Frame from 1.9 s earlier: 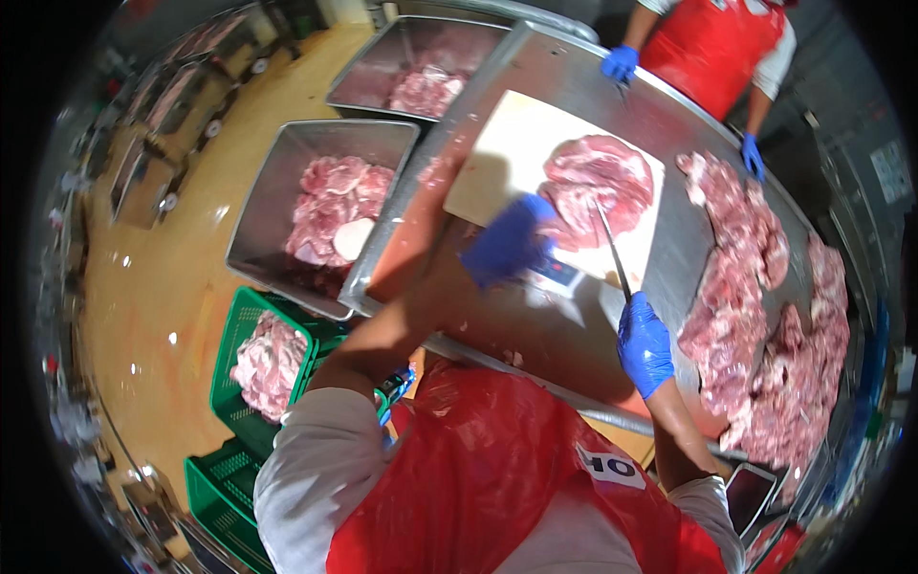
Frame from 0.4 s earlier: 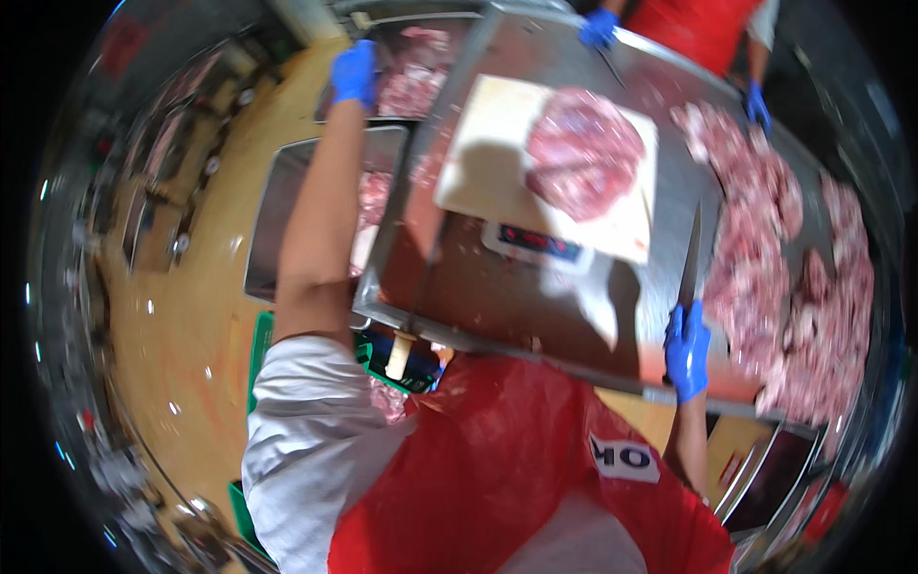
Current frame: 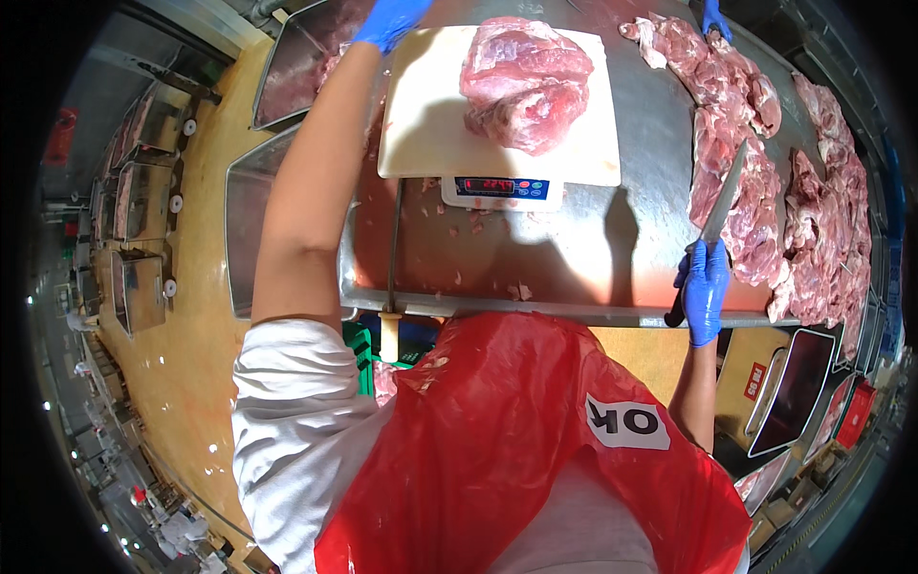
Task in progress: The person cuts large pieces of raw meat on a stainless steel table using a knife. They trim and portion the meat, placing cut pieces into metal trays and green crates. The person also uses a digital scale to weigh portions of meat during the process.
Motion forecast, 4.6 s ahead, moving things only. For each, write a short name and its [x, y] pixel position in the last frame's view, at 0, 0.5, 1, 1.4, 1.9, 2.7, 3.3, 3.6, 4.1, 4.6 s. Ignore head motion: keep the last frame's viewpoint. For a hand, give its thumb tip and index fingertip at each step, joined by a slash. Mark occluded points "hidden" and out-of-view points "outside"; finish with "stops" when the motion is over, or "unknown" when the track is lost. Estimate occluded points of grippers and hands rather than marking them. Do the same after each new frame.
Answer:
long knife with black handle: [709, 237] [637, 209] [576, 140] [628, 89] [620, 120] [537, 78] [550, 172] [483, 112] [602, 224] [493, 133]
rounded chunk of raw meat: [525, 85] [527, 87] [523, 84] [536, 83] [524, 110] [500, 113] [502, 104] [517, 104] [514, 101] [527, 97]
left hand: outside [533, 37]/[534, 28] [513, 97]/[507, 49] [513, 97]/[537, 47] [463, 110]/[503, 54] [461, 98]/[450, 65] [402, 74]/[406, 48] [514, 58]/[524, 53] [481, 78]/[478, 62] [472, 134]/[462, 137]
right hand: [699, 243]/[691, 250] [631, 213]/[620, 212] [571, 136]/[556, 122] [626, 77]/[609, 78] [615, 114]/[597, 111] [532, 76]/[520, 73] [565, 197]/[568, 182] [502, 138]/[504, 128] [614, 249]/[618, 235] [508, 162]/[513, 150]

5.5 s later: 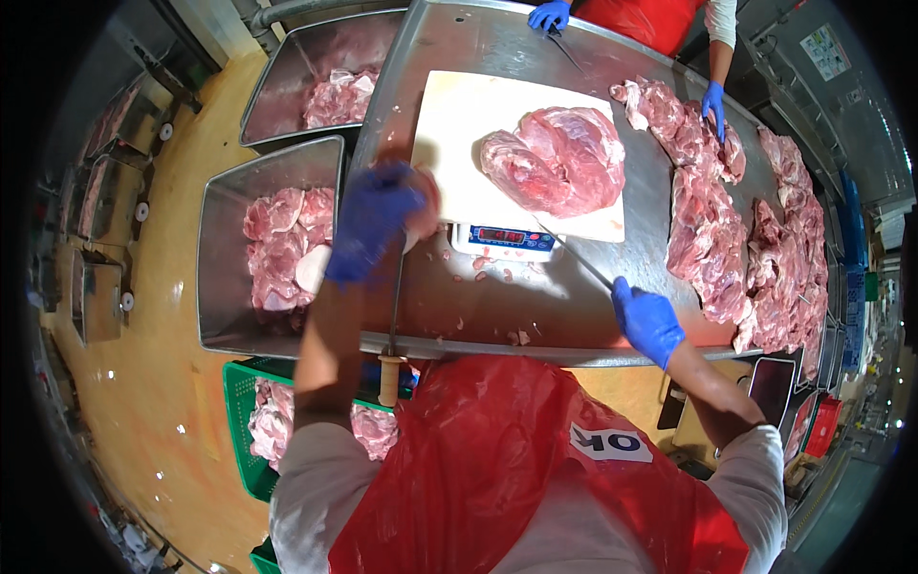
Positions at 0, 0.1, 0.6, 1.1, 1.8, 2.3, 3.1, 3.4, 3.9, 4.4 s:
long knife with black handle: [605, 281] [607, 285] [536, 187] [510, 186] [549, 187] [499, 208] [693, 222] [668, 174] [597, 115] [587, 144]
rounded chunk of raw meat: [556, 161] [556, 161] [574, 155] [562, 152] [562, 155] [558, 157] [551, 157] [551, 157] [541, 159] [534, 169]
small meat trimming: [422, 204] [397, 99] hidden hidden hidden hidden hidden hidden hidden hidden
small meat trimming: hidden hidden hidden [498, 148] [503, 150] [479, 145] [338, 39] hidden hidden hidden
left hand: [423, 186]/[427, 194] [379, 92]/[386, 93] [493, 163]/[500, 152] [493, 151]/[492, 144] [507, 170]/[511, 136] [490, 153]/[484, 147] [299, 33]/[299, 33] [400, 119]/[403, 115] [515, 161]/[504, 144] [531, 146]/[522, 128]
right hand: [616, 299]/[617, 287] [607, 302]/[610, 292] [526, 190]/[526, 198] [503, 204]/[511, 202] [534, 204]/[548, 201] [489, 233]/[503, 223] [683, 216]/[674, 223] [669, 167]/[657, 164] [599, 111]/[585, 115] [593, 149]/[577, 138]

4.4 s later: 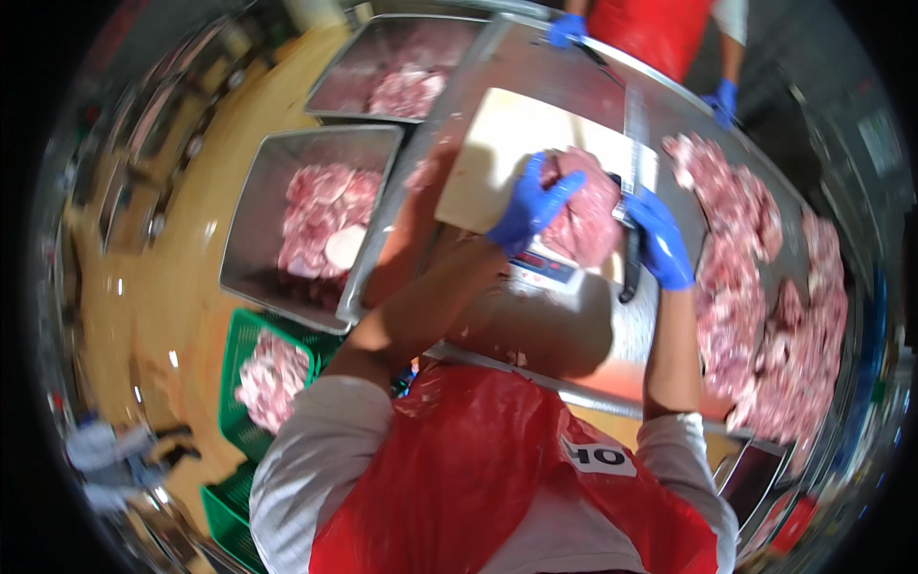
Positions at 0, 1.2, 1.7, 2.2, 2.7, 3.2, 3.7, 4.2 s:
long knife with black handle: [633, 195] [558, 283] [722, 450] [742, 372] [707, 388] [697, 386] [737, 377] [726, 402]
rounded chunk of raw meat: [579, 207] [276, 209] hidden hidden hidden hidden hidden hidden
large slab of raw meat: [729, 313] [729, 313] [729, 313] [739, 329] [716, 336] [713, 347] [735, 336] [721, 345]
left hand: [579, 183]/[576, 165] [310, 253]/[310, 242] [628, 383]/[653, 361] [703, 338]/[728, 303] [690, 304]/[704, 281] [671, 351]/[676, 307] [715, 327]/[737, 310] [723, 298]/[720, 281]
right hand: [636, 201]/[626, 187] [559, 294]/[545, 282] [724, 448]/[716, 438] [743, 370]/[738, 365] [705, 392]/[701, 387] [693, 387]/[688, 384] [734, 376]/[730, 374] [726, 397]/[721, 393]

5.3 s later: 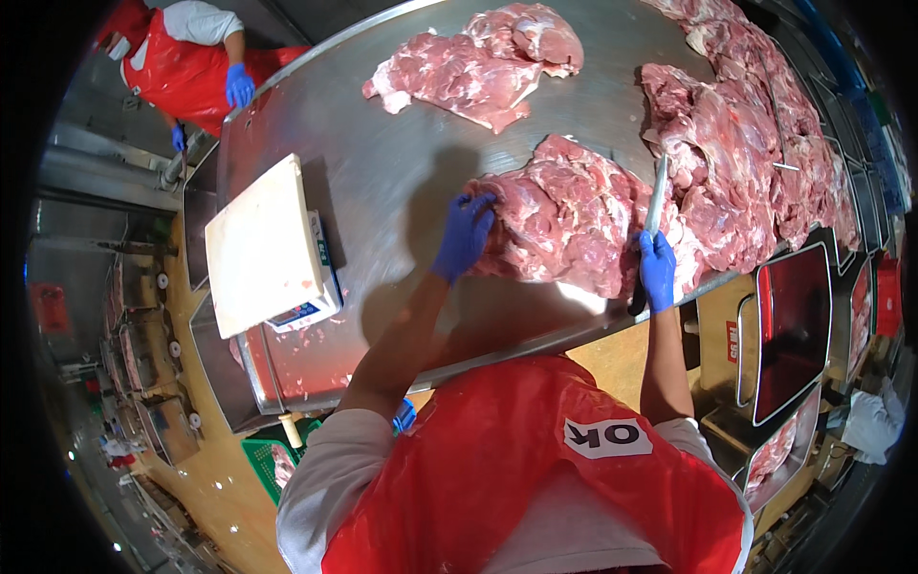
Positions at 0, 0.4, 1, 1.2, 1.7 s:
long knife with black handle: [648, 237] [563, 253] [518, 236] [556, 304] [516, 273]
large slab of raw meat: [562, 218] [559, 229] [545, 226] [538, 225] [546, 225]
left hand: [490, 217]/[484, 192] [496, 222]/[493, 209] [480, 214]/[478, 210] [445, 205]/[444, 202] [482, 215]/[480, 211]
right hand: [644, 233]/[637, 239] [558, 264]/[565, 264] [521, 253]/[527, 243] [559, 316]/[565, 307] [513, 294]/[523, 285]

